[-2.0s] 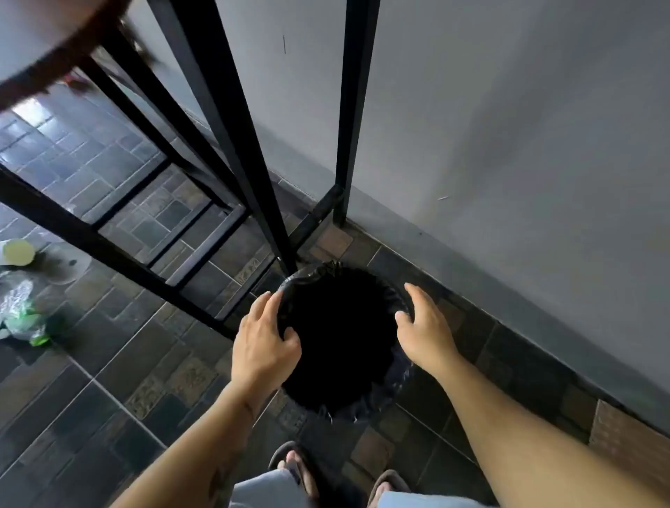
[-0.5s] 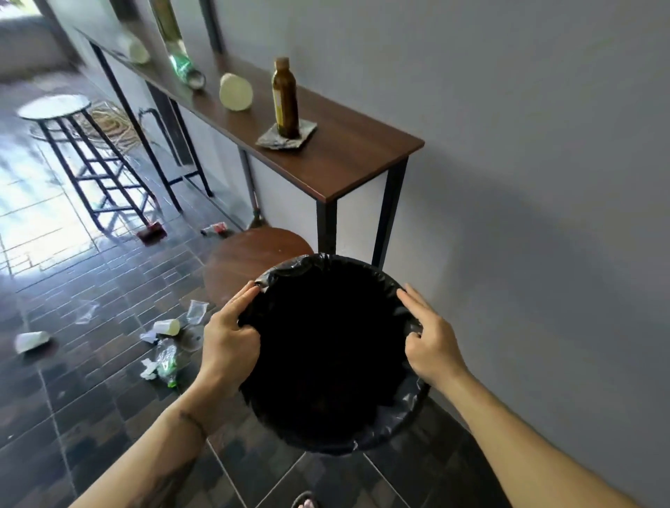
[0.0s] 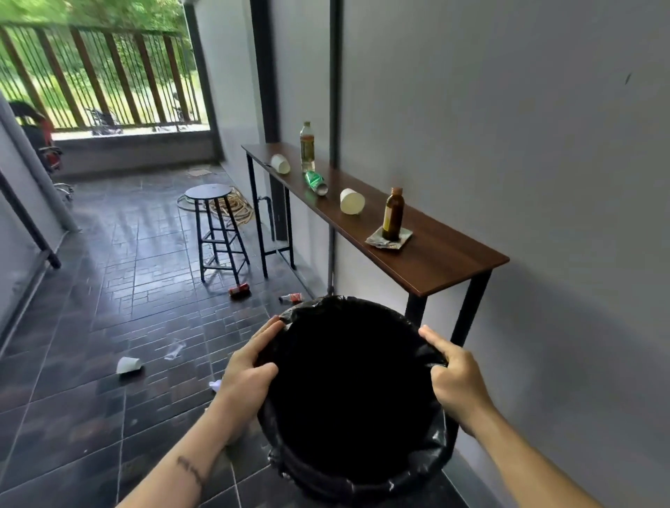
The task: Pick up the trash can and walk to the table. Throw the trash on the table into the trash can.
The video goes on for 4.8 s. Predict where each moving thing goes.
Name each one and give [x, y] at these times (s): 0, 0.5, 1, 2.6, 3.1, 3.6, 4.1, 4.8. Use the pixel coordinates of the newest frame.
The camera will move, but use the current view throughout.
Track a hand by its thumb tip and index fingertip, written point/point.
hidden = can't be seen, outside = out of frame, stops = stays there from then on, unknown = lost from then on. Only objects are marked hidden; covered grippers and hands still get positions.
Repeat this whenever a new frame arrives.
trash can with black liner: [356, 398] [248, 331] [271, 285] [288, 259] [269, 252] [271, 241] [276, 237] [257, 224]
small brown glass bottle: [393, 215] [393, 215] [393, 215] [311, 215] hidden hidden hidden hidden
flat silvery wrapper: [388, 240] [388, 240] [388, 240] [297, 248] [283, 267] stops
white paper cup: [352, 201] [352, 201] [352, 201] [352, 201] [352, 201] [342, 195] [354, 199] [249, 231]
left hand: [269, 375]/[284, 322] [178, 318]/[194, 277] [217, 272]/[231, 245] [256, 245]/[272, 225] [234, 241]/[249, 222] [235, 230]/[247, 211] [239, 225]/[249, 207] [219, 211]/[227, 194]
right hand: [442, 373]/[420, 327] [317, 310]/[308, 277] [332, 247]/[334, 228] [300, 227]/[304, 225] [269, 250]/[289, 246] [307, 199]/[315, 189] [341, 203]/[355, 189] [246, 224]/[254, 202]

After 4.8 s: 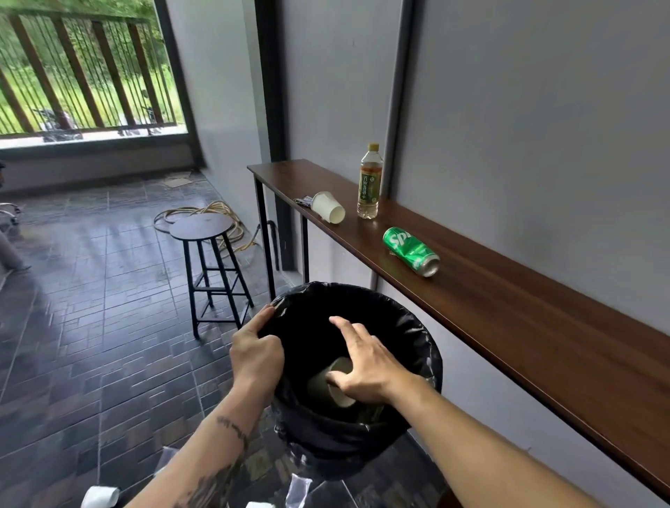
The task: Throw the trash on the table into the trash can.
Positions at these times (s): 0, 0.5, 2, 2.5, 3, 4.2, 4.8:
trash can with black liner: [351, 372] [295, 344] [280, 286] [282, 273] [273, 280] [285, 270] [296, 256]
white paper cup: [333, 383] [281, 240] stops
white paper cup: [328, 207] [328, 207] [328, 207] [324, 203] [279, 228] [271, 283] [271, 283]
tea bottle with yellow cap: [370, 182] [370, 182] [370, 182] [370, 182] [370, 182] [361, 174] [336, 164]
left hand: [271, 351]/[279, 305] [228, 318]/[239, 281] [235, 271]/[237, 246] [232, 260]/[228, 242] [224, 262]/[220, 244] [235, 260]/[234, 234] [253, 251]/[249, 227]
right hand: [328, 373]/[331, 316] [354, 284]/[367, 250] [287, 258]/[286, 233] [324, 213]/[331, 189] [284, 236]/[280, 214] [354, 209]/[369, 192] [329, 198]/[338, 179]

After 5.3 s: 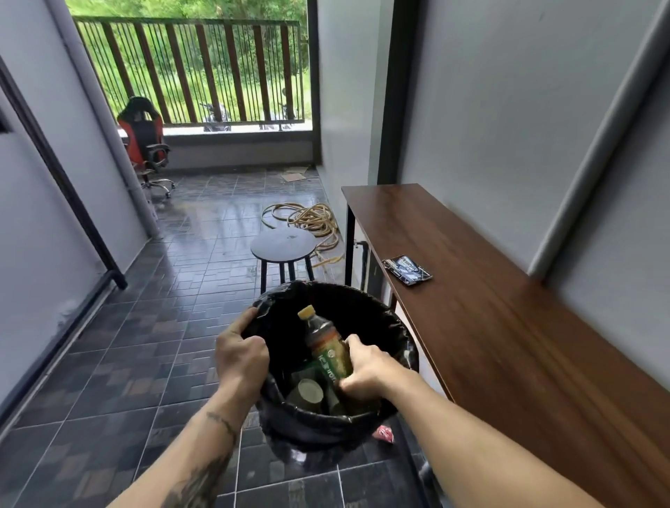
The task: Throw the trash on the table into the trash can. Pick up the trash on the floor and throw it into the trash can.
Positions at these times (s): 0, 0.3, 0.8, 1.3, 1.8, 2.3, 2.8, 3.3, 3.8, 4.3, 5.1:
trash can with black liner: [330, 372] [329, 384] [325, 381] [301, 393] [246, 408] [102, 466] outside outside [244, 501] [253, 494] [251, 486]
tea bottle with yellow cap: [329, 351] outside stops
dark foil wrapper: [407, 270] [407, 270] [399, 268] [353, 267] [299, 394] outside stops
left hand: [257, 351]/[263, 306] [264, 359]/[267, 316] [257, 359]/[262, 312] [233, 377]/[231, 331] [143, 421]/[142, 367] outside outside outside/[131, 501] outside/[194, 489] outside/[212, 480] outside
right hand: [340, 385]/[346, 355] [350, 318]/[360, 280] [399, 281]/[411, 261] [361, 281]/[361, 265] [237, 395]/[238, 366] [131, 445]/[156, 398] outside outside outside outside outside

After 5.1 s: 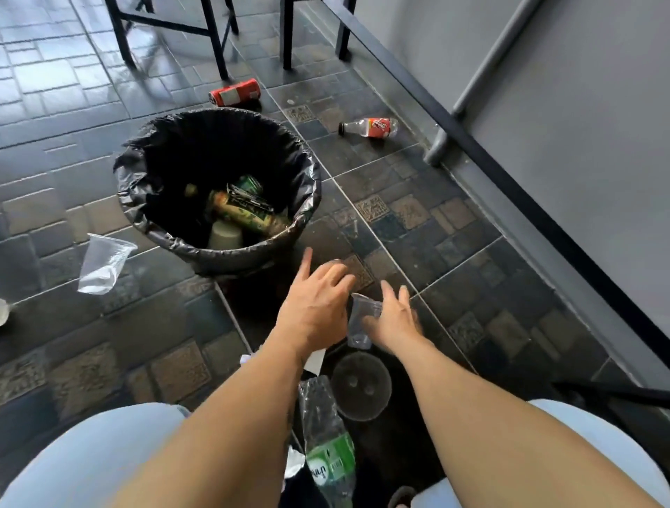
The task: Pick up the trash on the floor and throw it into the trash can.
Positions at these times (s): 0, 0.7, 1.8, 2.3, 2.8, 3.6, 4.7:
white paper cup: [315, 361] [314, 353] [229, 221] [197, 228] stops
clear plastic cup: [363, 320] [357, 313] [264, 196] [248, 230] [248, 230] [248, 230] hidden
small crumpled white paper: [246, 359] [246, 359] [246, 359] [246, 359] [250, 376] [273, 411] [286, 224]
crumpled white tissue: [293, 462] [293, 462] [293, 462] [293, 462] [293, 462] [291, 449] [310, 234]
clear bottle with green label: [327, 440] [327, 440] [327, 440] [327, 440] [332, 441] [345, 396] [360, 186]
left hand: [340, 309]/[343, 292] [308, 376]/[311, 323] [225, 235]/[193, 184] [304, 317]/[308, 301] [266, 407]/[271, 380] [288, 444]/[285, 407] [293, 226]/[288, 219]
right hand: [364, 316]/[382, 280] [346, 329]/[362, 301] [265, 194]/[301, 142] [323, 335]/[347, 308] [310, 434]/[342, 375] [323, 388]/[353, 335] [335, 170]/[386, 120]

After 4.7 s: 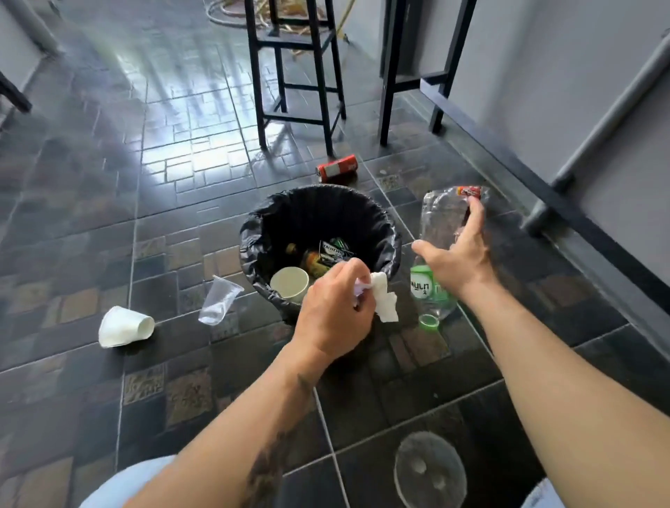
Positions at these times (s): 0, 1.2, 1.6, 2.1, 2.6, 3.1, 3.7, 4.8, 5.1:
crumpled white tissue: [383, 297] hidden [293, 256] stops
clear bottle with green label: [437, 257] [346, 259] stops
dented white paper cup: [125, 327] [125, 327] [130, 324] [136, 321] [162, 338] [140, 326] [228, 216] [351, 215] [351, 215]
clear plastic cup: [219, 301] [219, 301] [219, 301] [221, 297] [212, 314] [197, 313] [288, 228] [391, 241] [391, 241]
left hand: [367, 290]/[363, 284] [170, 263]/[187, 253] [95, 300]/[100, 295] [133, 334]/[116, 304] [167, 341]/[154, 337] [140, 339]/[129, 317] [200, 181]/[181, 161] [269, 234]/[252, 213] [265, 207]/[260, 205]
right hand: [411, 242]/[465, 198] [225, 247]/[231, 214] [158, 283]/[170, 252] [207, 301]/[236, 272] [217, 306]/[218, 309] [194, 308]/[197, 311] [276, 200]/[276, 202] [364, 215]/[389, 202] [355, 205]/[382, 195]

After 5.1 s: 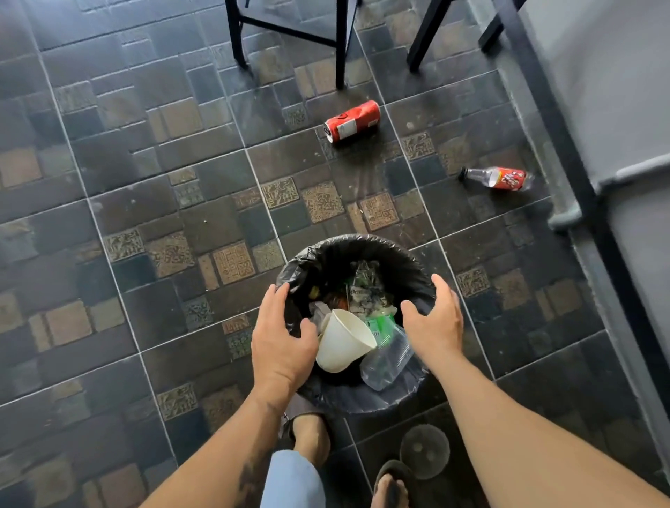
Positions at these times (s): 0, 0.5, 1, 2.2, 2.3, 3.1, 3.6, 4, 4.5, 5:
trash can with black liner: [358, 323] [378, 240] [390, 244] [390, 244] [390, 244] [390, 244] [390, 244] [393, 241] [439, 190] hidden
red soda can: [353, 122] [353, 122] [353, 122] [384, 83] [396, 49] [450, 104] [466, 75] stops
small clear bottle with red label: [498, 178] [498, 178] [498, 178] [469, 166] [479, 145] [436, 187] [438, 193] stops
left hand: [305, 321]/[288, 286] [336, 210]/[318, 176] [366, 147]/[361, 135] [364, 120]/[361, 82] [375, 93]/[370, 56] [397, 189]/[368, 162] [365, 207]/[345, 173] [347, 224]/[344, 176] [361, 137]/[372, 34] unknown
right hand: [407, 300]/[435, 272] [441, 211]/[463, 181] [487, 181]/[489, 166] [477, 170]/[478, 153] [483, 148]/[488, 130] [461, 181]/[474, 152] [494, 197]/[502, 163] [479, 221]/[490, 171] [644, 129]/[640, 42] unknown

